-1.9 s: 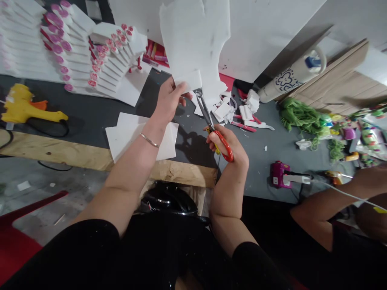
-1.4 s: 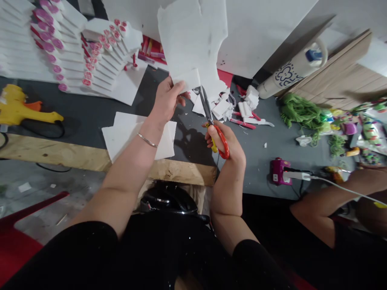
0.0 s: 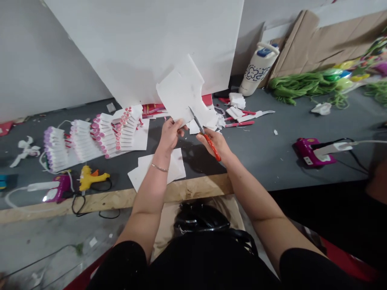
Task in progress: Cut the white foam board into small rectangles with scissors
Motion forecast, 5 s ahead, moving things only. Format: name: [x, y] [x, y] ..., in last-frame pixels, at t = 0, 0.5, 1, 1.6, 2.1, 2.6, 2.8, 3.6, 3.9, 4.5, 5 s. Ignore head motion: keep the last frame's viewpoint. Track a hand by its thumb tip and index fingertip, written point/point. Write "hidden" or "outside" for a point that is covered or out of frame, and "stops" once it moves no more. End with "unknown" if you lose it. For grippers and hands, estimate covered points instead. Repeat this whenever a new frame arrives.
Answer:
scissors with red and yellow handles: [203, 131] [203, 133] [201, 133] [200, 139] [216, 127] [222, 140] [209, 159] [208, 161] stops
large irregular white foam sheet: [183, 93] [183, 93] [183, 90] [169, 74] [194, 109] [189, 114] [194, 115] [199, 121] [201, 120] [201, 121] [205, 119]
small white foam rectangle: [183, 118] [183, 117] [181, 116] [164, 101] [178, 130] [174, 132] [174, 132] [176, 135] [175, 134] [177, 136] [181, 132]
left hand: [186, 118]/[182, 121] [185, 118]/[181, 121] [185, 115]/[179, 120] [168, 99]/[160, 100] [181, 128]/[175, 120] [175, 135]/[168, 128] [173, 134]/[168, 126] [175, 133]/[173, 134] [175, 132]/[173, 134] [178, 134]/[176, 135] [181, 130]/[176, 130]
right hand: [192, 134]/[202, 142] [190, 134]/[203, 143] [193, 134]/[197, 143] [201, 140]/[195, 146] [195, 135]/[206, 125] [208, 146]/[210, 139] [203, 167]/[203, 162] [201, 165]/[206, 174] [202, 159]/[203, 176] [199, 162]/[205, 177] [201, 158]/[197, 170]

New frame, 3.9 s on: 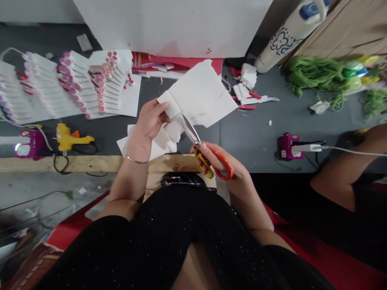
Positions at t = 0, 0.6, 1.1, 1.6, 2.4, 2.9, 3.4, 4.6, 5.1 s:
scissors with red and yellow handles: [200, 146] [198, 145] [198, 142] [198, 141] [199, 138] [198, 138] [196, 127] [197, 131] [204, 146]
large irregular white foam sheet: [203, 95] [202, 96] [208, 95] [209, 88] [215, 91] [216, 87] [204, 60] [207, 69] [205, 63]
small white foam rectangle: [170, 106] [172, 108] [177, 105] [176, 101] [179, 100] [179, 98] [180, 94] [182, 100] [171, 84]
left hand: [170, 103]/[168, 105] [173, 106]/[170, 107] [178, 102]/[172, 101] [177, 99]/[174, 97] [184, 96]/[178, 99] [183, 93]/[177, 97] [182, 96]/[176, 106] [183, 103]/[178, 112] [171, 78]/[166, 82]
right hand: [197, 142]/[193, 156] [192, 143]/[194, 156] [195, 140]/[187, 149] [197, 136]/[186, 145] [196, 139]/[190, 143] [200, 135]/[188, 140] [188, 128]/[184, 129] [192, 133]/[186, 136] [200, 151]/[190, 151]

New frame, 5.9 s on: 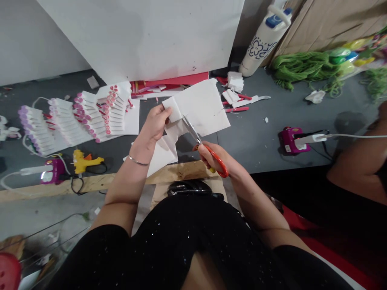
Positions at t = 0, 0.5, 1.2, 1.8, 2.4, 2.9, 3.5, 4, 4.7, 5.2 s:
scissors with red and yellow handles: [201, 143] [205, 147] [199, 145] [198, 144] [218, 155] [225, 153] [210, 143] [203, 142] [205, 137] [204, 138]
large irregular white foam sheet: [201, 108] [202, 111] [202, 111] [202, 112] [222, 112] [227, 121] [221, 116] [217, 116] [219, 116] [219, 119]
small white foam rectangle: [172, 110] [175, 110] [177, 109] [179, 109] [193, 115] [202, 118] [196, 113] [190, 113] [193, 113] [195, 115]
right hand: [193, 144]/[197, 156] [203, 139]/[198, 158] [194, 144]/[192, 156] [192, 142]/[190, 156] [214, 153]/[207, 164] [218, 154]/[217, 163] [206, 146]/[200, 150] [194, 145]/[195, 148] [199, 138]/[194, 145] [196, 139]/[192, 145]

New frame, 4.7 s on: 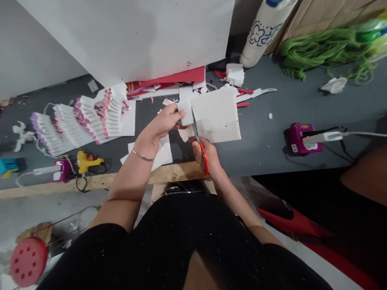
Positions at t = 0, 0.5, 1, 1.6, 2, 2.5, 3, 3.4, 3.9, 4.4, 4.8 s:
scissors with red and yellow handles: [198, 139] [197, 139] [197, 139] [203, 133] [203, 132] [220, 123] [225, 119] [229, 110] [215, 113] [214, 112] [211, 112]
large irregular white foam sheet: [213, 115] [213, 118] [212, 117] [218, 120] [217, 118] [204, 130] [204, 130] [206, 121] [173, 103] [175, 93] [175, 86]
small white foam rectangle: [184, 114] [186, 116] [185, 115] [191, 112] [190, 112] [177, 109] [196, 121] [192, 118] [162, 115] [174, 116] [179, 107]
left hand: [188, 113]/[189, 114] [189, 116]/[186, 118] [188, 115]/[182, 117] [194, 114]/[189, 114] [193, 112]/[192, 113] [179, 110]/[178, 108] [196, 120]/[193, 118] [193, 117]/[186, 116] [160, 116]/[156, 114] [172, 120]/[170, 116] [180, 113]/[180, 103]
right hand: [190, 140]/[188, 146] [187, 141]/[187, 146] [188, 140]/[185, 144] [194, 131]/[191, 142] [191, 131]/[193, 141] [209, 123]/[211, 130] [219, 127]/[223, 121] [215, 121]/[220, 111] [210, 120]/[213, 109] [214, 122]/[213, 112] [180, 110]/[183, 106]

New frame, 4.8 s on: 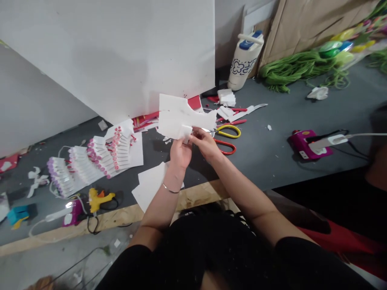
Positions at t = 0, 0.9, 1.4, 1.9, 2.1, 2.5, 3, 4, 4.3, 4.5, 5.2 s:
large irregular white foam sheet: [180, 117] [182, 118] [186, 114] [184, 116] [184, 117] [185, 115] [184, 117] [189, 118] stops
small white foam rectangle: [185, 133] [190, 136] [195, 133] [193, 134] [194, 134] [193, 133] [194, 135] [190, 137] stops
left hand: [186, 137]/[185, 130] [185, 138]/[184, 136] [188, 137]/[188, 141] [189, 138]/[187, 140] [187, 139]/[187, 139] [190, 141]/[188, 138] [187, 139]/[187, 142] [189, 145]/[183, 137] stops
right hand: [186, 136]/[188, 131] [189, 132]/[191, 132] [195, 129]/[193, 129] [193, 130]/[192, 130] [194, 129]/[193, 129] [193, 130]/[194, 131] [194, 131]/[193, 130] [189, 135]/[193, 139] stops

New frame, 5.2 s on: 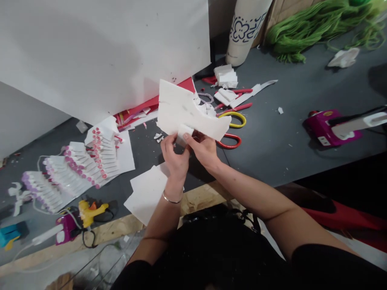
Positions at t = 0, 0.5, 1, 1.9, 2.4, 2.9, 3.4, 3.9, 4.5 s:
scissors with red and yellow handles: [219, 124] [219, 124] [219, 124] [215, 123] [222, 131] [232, 218] [218, 214] [223, 214] [225, 213]
large irregular white foam sheet: [183, 110] [189, 103] [179, 107] [131, 74] [108, 92] [132, 159] [169, 168] [186, 175] [189, 176]
small white foam rectangle: [184, 135] [200, 122] [186, 131] [145, 106] [122, 119] [154, 185] [177, 199] [189, 205] [192, 208]
left hand: [186, 141]/[177, 135] [185, 141]/[186, 139] [186, 140]/[184, 135] [146, 109]/[145, 112] [123, 132]/[131, 129] [156, 194]/[154, 187] [179, 204]/[174, 201] [192, 213]/[188, 205] [197, 216]/[191, 210]
right hand: [182, 132]/[188, 135] [200, 115]/[197, 118] [186, 129]/[184, 123] [233, 136]/[227, 130] [231, 153]/[231, 135] [247, 250]/[223, 207] [228, 251]/[214, 205] [224, 246]/[216, 204] [229, 248]/[216, 205]

